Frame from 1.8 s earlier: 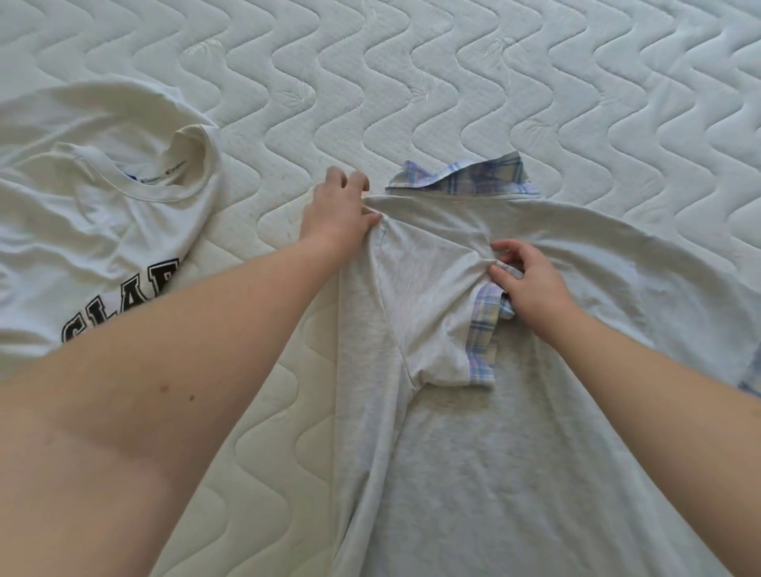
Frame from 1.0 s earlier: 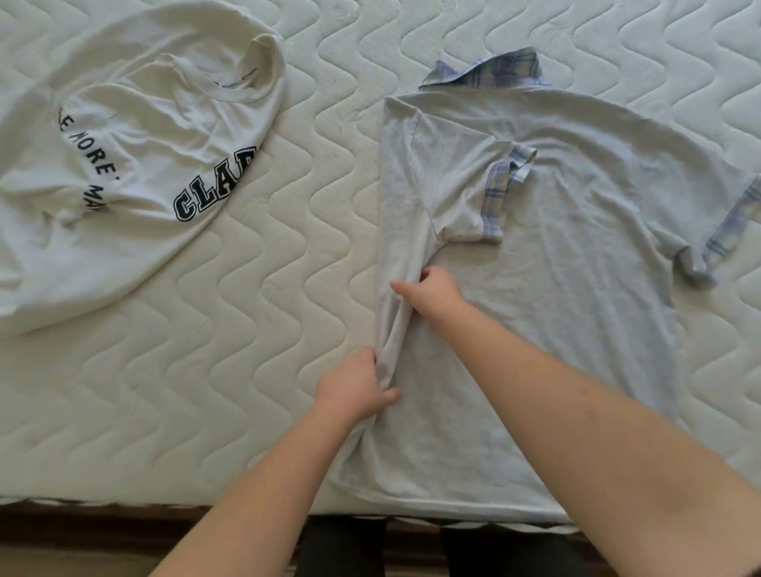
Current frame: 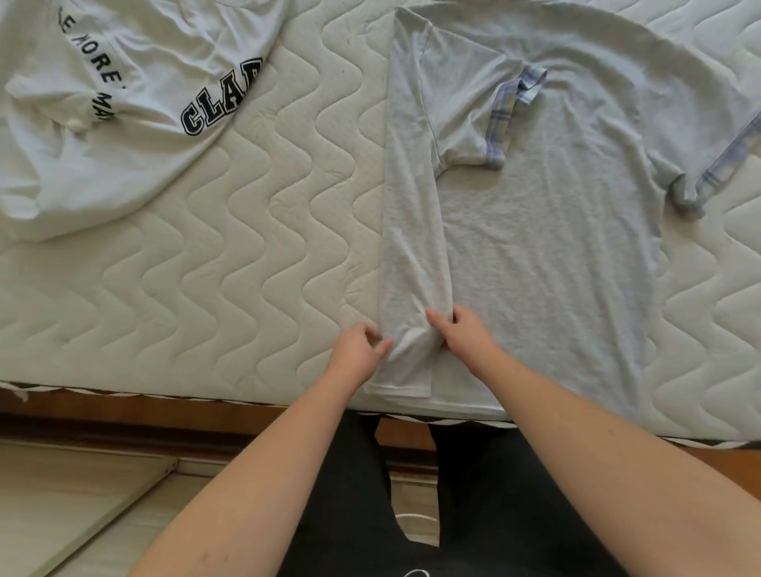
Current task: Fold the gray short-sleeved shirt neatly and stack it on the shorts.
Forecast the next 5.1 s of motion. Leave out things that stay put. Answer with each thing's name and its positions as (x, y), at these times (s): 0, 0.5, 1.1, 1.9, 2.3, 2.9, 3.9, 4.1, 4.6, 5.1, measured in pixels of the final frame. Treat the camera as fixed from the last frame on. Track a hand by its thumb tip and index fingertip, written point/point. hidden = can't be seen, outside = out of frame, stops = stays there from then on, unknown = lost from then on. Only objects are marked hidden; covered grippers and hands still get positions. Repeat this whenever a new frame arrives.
gray short-sleeved shirt with plaid collar: (517, 202) (517, 205) (519, 210) (515, 204) (520, 199) (519, 204) (520, 205) (521, 207) (505, 210) (500, 193)
left hand: (391, 339)/(376, 338) (371, 349)/(372, 360) (379, 369)/(366, 375) (398, 209)/(390, 212) (391, 205)/(388, 213) (400, 298)/(392, 292) (375, 336)/(366, 346) (400, 264)/(396, 250) (442, 135)/(440, 99) (449, 71)/(437, 54)
right hand: (424, 311)/(428, 316) (420, 361)/(422, 349) (434, 342)/(447, 346) (459, 144)/(470, 152) (437, 173)/(451, 180) (432, 248)/(449, 253) (444, 317)/(465, 346) (474, 215)/(479, 222) (492, 92)/(523, 109) (488, 100)/(495, 56)

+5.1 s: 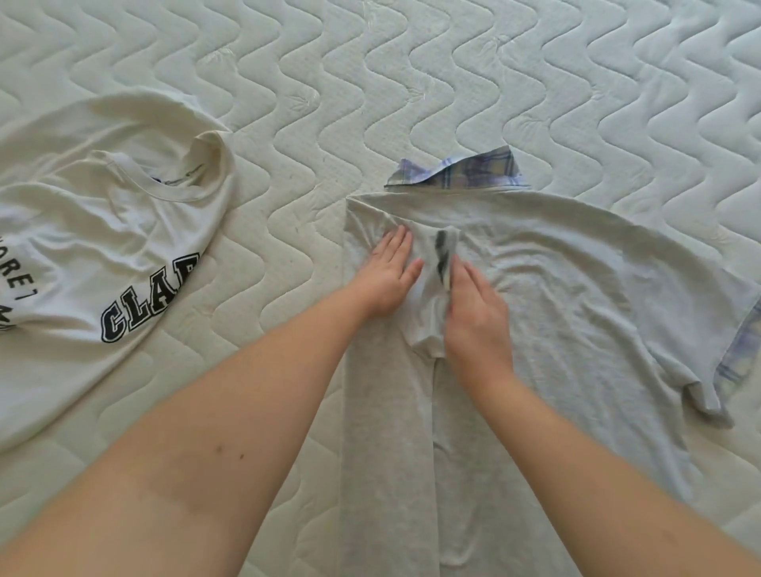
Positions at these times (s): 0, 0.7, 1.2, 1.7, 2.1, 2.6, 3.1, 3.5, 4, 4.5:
gray short-sleeved shirt with plaid collar: (482, 399) (492, 389) (486, 401) (501, 402) (500, 400) (505, 391) (508, 403) (511, 398) (508, 399) (504, 404)
left hand: (409, 257)/(394, 233) (395, 248)/(389, 225) (385, 275)/(382, 247) (377, 214)/(389, 209) (390, 237)/(384, 212) (431, 343)/(424, 297) stops
right hand: (454, 300)/(457, 256) (426, 352)/(399, 328) (444, 366)/(450, 317) (463, 355)/(451, 321) (476, 377)/(467, 348) (458, 388)/(455, 402) (440, 385)/(452, 345) (433, 417)/(453, 358) (430, 416)/(453, 358) (426, 420)/(451, 358)

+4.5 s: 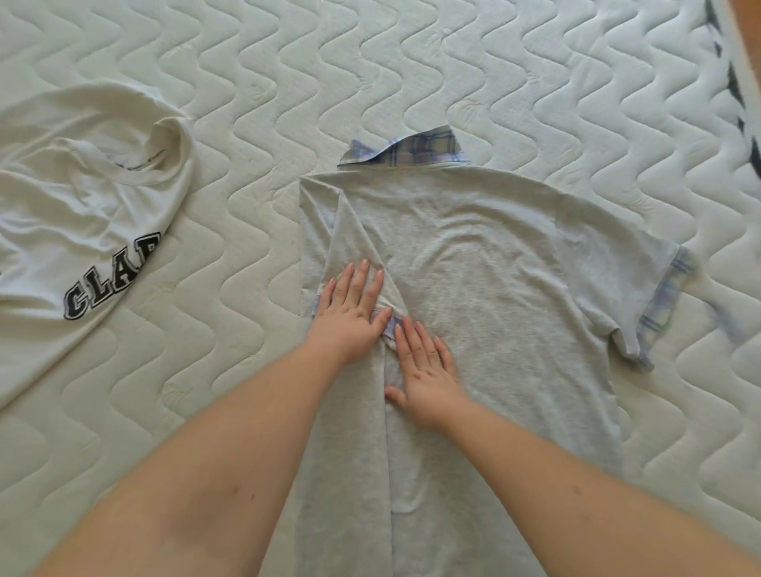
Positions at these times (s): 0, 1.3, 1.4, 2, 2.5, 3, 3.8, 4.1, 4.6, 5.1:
gray short-sleeved shirt with plaid collar: (452, 363) (499, 365) (493, 359) (459, 361) (435, 371) (432, 372) (432, 370) (431, 371) (436, 366) (420, 365)
left hand: (386, 307)/(378, 266) (532, 226)/(526, 188) (528, 189)/(521, 180) (479, 218)/(479, 235) (453, 203)/(442, 212) (483, 192)/(482, 192) (467, 198)/(458, 202) (468, 196)/(455, 193) (468, 263)/(456, 272) (481, 316)/(460, 321)
right hand: (380, 382)/(401, 322) (615, 231)/(599, 238) (587, 214)/(573, 221) (467, 244)/(452, 229) (433, 335)/(463, 280) (446, 309)/(440, 305) (438, 293)/(436, 290) (432, 307)/(423, 294) (509, 279)/(518, 266) (498, 262)/(513, 274)

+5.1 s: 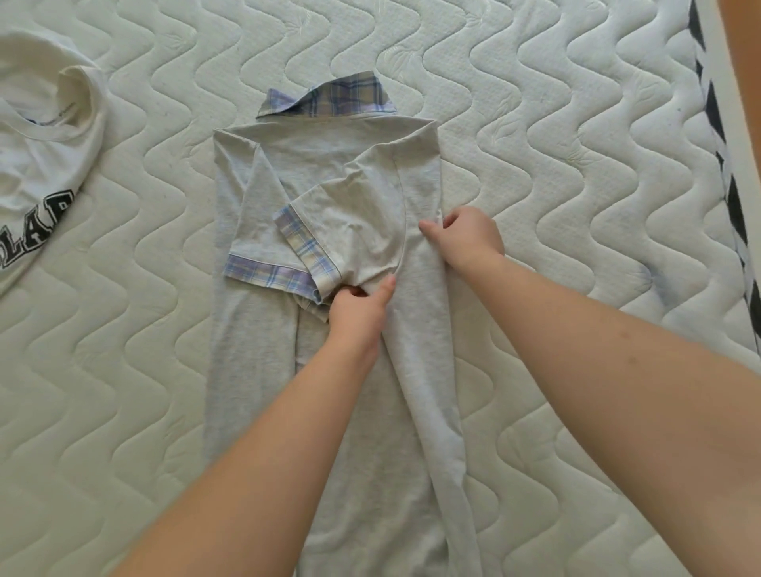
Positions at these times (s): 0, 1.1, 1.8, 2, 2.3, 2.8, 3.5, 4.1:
gray short-sleeved shirt with plaid collar: (335, 327) (339, 328) (335, 336) (334, 338) (335, 339) (333, 337) (329, 349) (326, 369)
left hand: (394, 276)/(381, 283) (420, 407)/(401, 396) (417, 504)/(424, 496) (427, 519)/(431, 526) (404, 529)/(403, 515) (402, 569)/(404, 542) outside/(434, 566) (438, 576)/(450, 576)
right hand: (421, 220)/(439, 234) (438, 374)/(448, 388) (435, 464)/(445, 476) (426, 478)/(433, 479) (426, 492)/(437, 493) (418, 526)/(425, 497) outside/(444, 517) outside

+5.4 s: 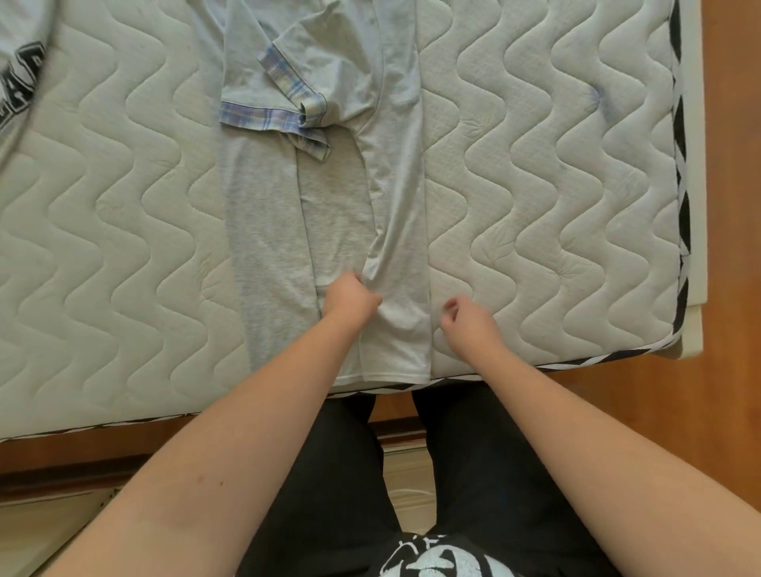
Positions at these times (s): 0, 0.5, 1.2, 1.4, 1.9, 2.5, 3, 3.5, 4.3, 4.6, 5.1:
left hand: (375, 293)/(367, 290) (358, 218)/(363, 219) (379, 155)/(358, 154) (379, 134)/(370, 135) (343, 91)/(329, 91) (370, 8)/outside (356, 2)/outside outside outside (369, 112)/(356, 117) (377, 252)/(366, 257)
right hand: (445, 314)/(445, 308) (419, 242)/(427, 249) (404, 141)/(422, 138) (401, 122)/(416, 115) (403, 83)/(415, 80) (403, 43)/(415, 33) outside outside (400, 14)/(417, 30) (387, 57)/(414, 63) (415, 139)/(420, 159)

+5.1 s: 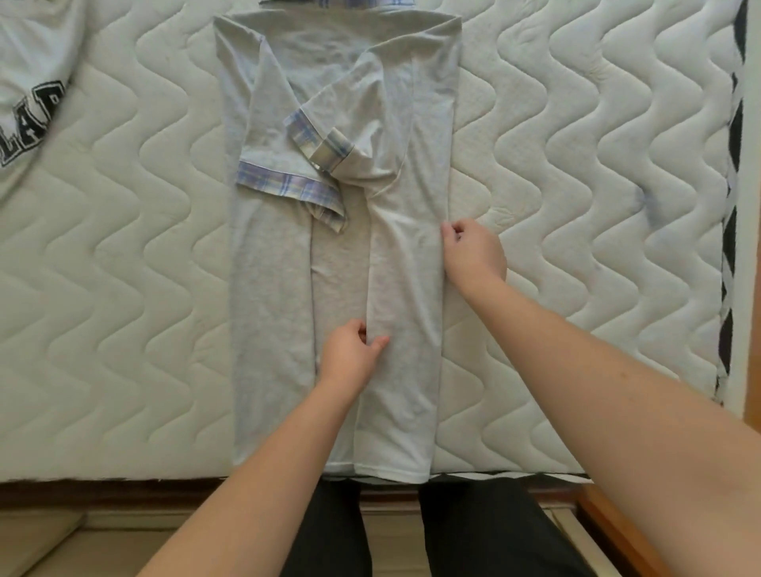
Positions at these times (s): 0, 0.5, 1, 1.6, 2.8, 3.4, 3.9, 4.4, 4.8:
gray short-sleeved shirt with plaid collar: (339, 238) (341, 242) (345, 254) (351, 255) (346, 242) (345, 243) (343, 241) (341, 237) (339, 234)
left hand: (386, 333)/(373, 335) (426, 436)/(413, 427) (400, 459)/(397, 447) (411, 455)/(412, 451) (388, 353)/(379, 355) (352, 267)/(350, 275) (316, 102)/(285, 122) (304, 105)/(309, 105) (289, 80)/(306, 114)
right hand: (441, 223)/(443, 241) (422, 355)/(430, 361) (451, 396)/(446, 399) (427, 458)/(444, 431) (427, 366)/(445, 368) (426, 291)/(431, 279) (387, 197)/(383, 156) (349, 185)/(357, 123) (397, 190)/(378, 172)

